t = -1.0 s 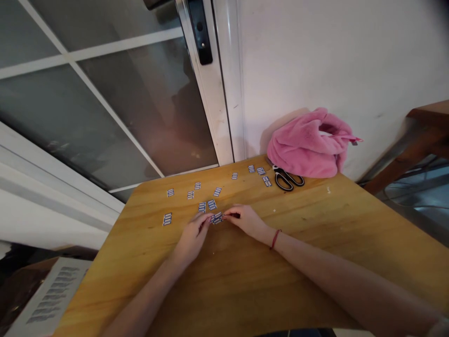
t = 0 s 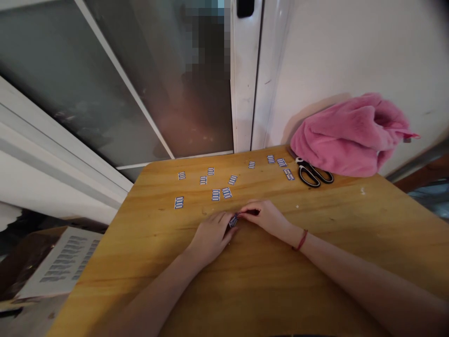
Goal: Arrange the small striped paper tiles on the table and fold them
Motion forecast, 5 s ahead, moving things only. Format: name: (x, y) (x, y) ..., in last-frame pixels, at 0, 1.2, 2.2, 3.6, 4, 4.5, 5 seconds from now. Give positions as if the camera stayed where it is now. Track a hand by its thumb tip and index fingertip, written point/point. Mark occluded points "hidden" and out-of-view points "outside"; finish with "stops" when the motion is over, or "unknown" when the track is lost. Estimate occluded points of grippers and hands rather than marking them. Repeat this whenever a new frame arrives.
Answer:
striped paper tile: (234, 221) (235, 219) hidden (236, 217) (237, 216) (274, 174) (274, 174)
right hand: (240, 215)/(239, 216) (241, 219)/(239, 217) (240, 222)/(240, 220) (240, 216)/(239, 217) (240, 211)/(237, 213) (276, 170)/(278, 175) (274, 165)/(273, 168)

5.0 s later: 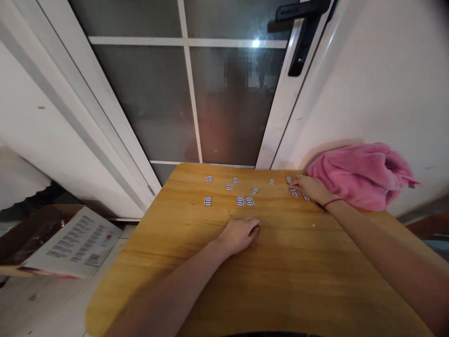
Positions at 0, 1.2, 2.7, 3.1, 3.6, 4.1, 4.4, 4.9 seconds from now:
striped paper tile: (272, 182) (272, 182) (253, 211) (254, 205) (256, 204) (263, 197) (260, 200) (256, 202)
striped paper tile: (240, 201) (240, 201) (240, 201) (240, 201) (240, 201) (240, 201) (241, 201) (250, 201)
left hand: (257, 228)/(260, 231) (256, 227)/(259, 230) (255, 214)/(251, 214) (251, 211)/(248, 206) (249, 210)/(248, 215) (238, 204)/(237, 196) (240, 206)/(239, 199) (249, 203)/(245, 200)
right hand: (293, 185)/(290, 188) (270, 184)/(273, 185) (255, 217)/(250, 212) (257, 212)/(251, 202) (257, 207)/(257, 208) (261, 199)/(261, 203) (259, 202)/(261, 203) (257, 203)/(257, 204)

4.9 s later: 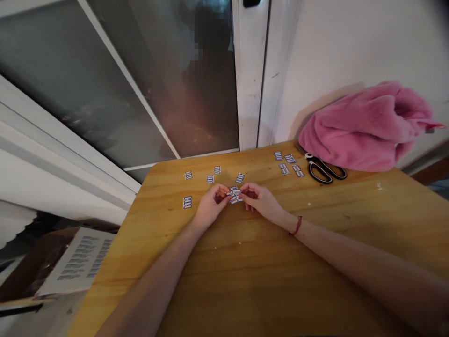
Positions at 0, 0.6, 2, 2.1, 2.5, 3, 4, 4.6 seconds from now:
striped paper tile: (237, 195) (236, 195) (246, 187) (246, 187) (245, 188) (244, 188) (241, 194) (238, 197)
left hand: (232, 196)/(227, 193) (233, 196)/(231, 192) (235, 199)/(236, 193) (235, 201)/(233, 189) (233, 203)/(230, 196) (232, 202)/(231, 197) (232, 192)/(235, 191) (237, 196)/(231, 188)
right hand: (239, 195)/(241, 195) (239, 196)/(235, 199) (247, 184)/(248, 188) (247, 184)/(248, 188) (246, 185)/(247, 189) (246, 186)/(247, 190) (241, 193)/(241, 195) (240, 195)/(239, 197)

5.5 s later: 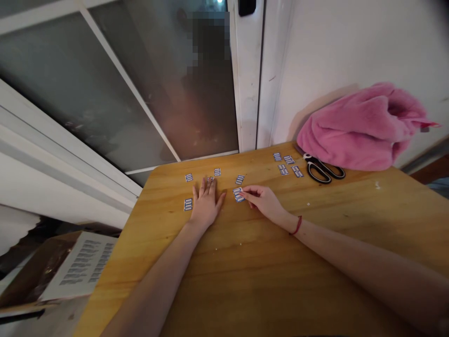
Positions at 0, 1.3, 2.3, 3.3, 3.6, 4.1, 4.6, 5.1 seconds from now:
striped paper tile: (210, 181) (225, 202) (232, 194) hidden hidden hidden hidden hidden
left hand: (224, 192)/(219, 179) (224, 205)/(225, 199) (229, 195)/(228, 195) (234, 196)/(240, 187) (237, 199)/(241, 184) (241, 204)/(242, 185) (236, 196)/(235, 188) (232, 194)/(228, 191)

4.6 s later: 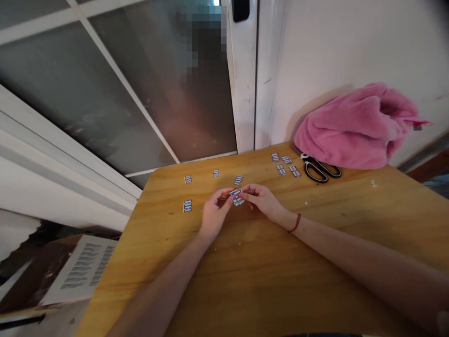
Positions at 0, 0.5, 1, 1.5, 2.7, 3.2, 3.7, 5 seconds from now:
striped paper tile: (187, 206) (187, 206) (187, 206) hidden (231, 198) hidden hidden hidden
striped paper tile: (216, 173) (216, 173) (216, 173) (216, 173) (216, 173) (216, 173) hidden (233, 191)
left hand: (234, 196)/(234, 189) (230, 195)/(226, 191) (234, 196)/(228, 192) (217, 195)/(217, 192) (230, 199)/(224, 201) (224, 188)/(220, 193) unknown

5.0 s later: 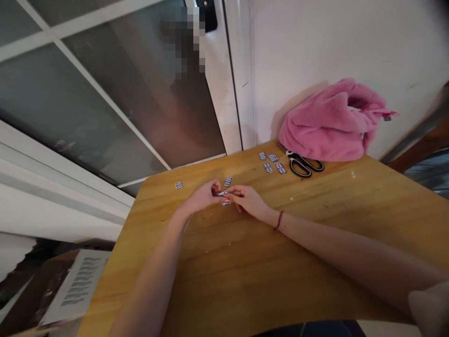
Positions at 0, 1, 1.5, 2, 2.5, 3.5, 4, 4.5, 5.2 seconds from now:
striped paper tile: (224, 197) (225, 196) (227, 194) (227, 193) (220, 201) (220, 209) stops
striped paper tile: (179, 184) (207, 185) (228, 185) hidden hidden hidden hidden hidden hidden
right hand: (227, 195)/(225, 196) (227, 192)/(228, 194) (230, 187)/(229, 189) (230, 187)/(228, 189) (223, 203)/(223, 204) (224, 206)/(222, 209) (222, 212)/(225, 214) stops

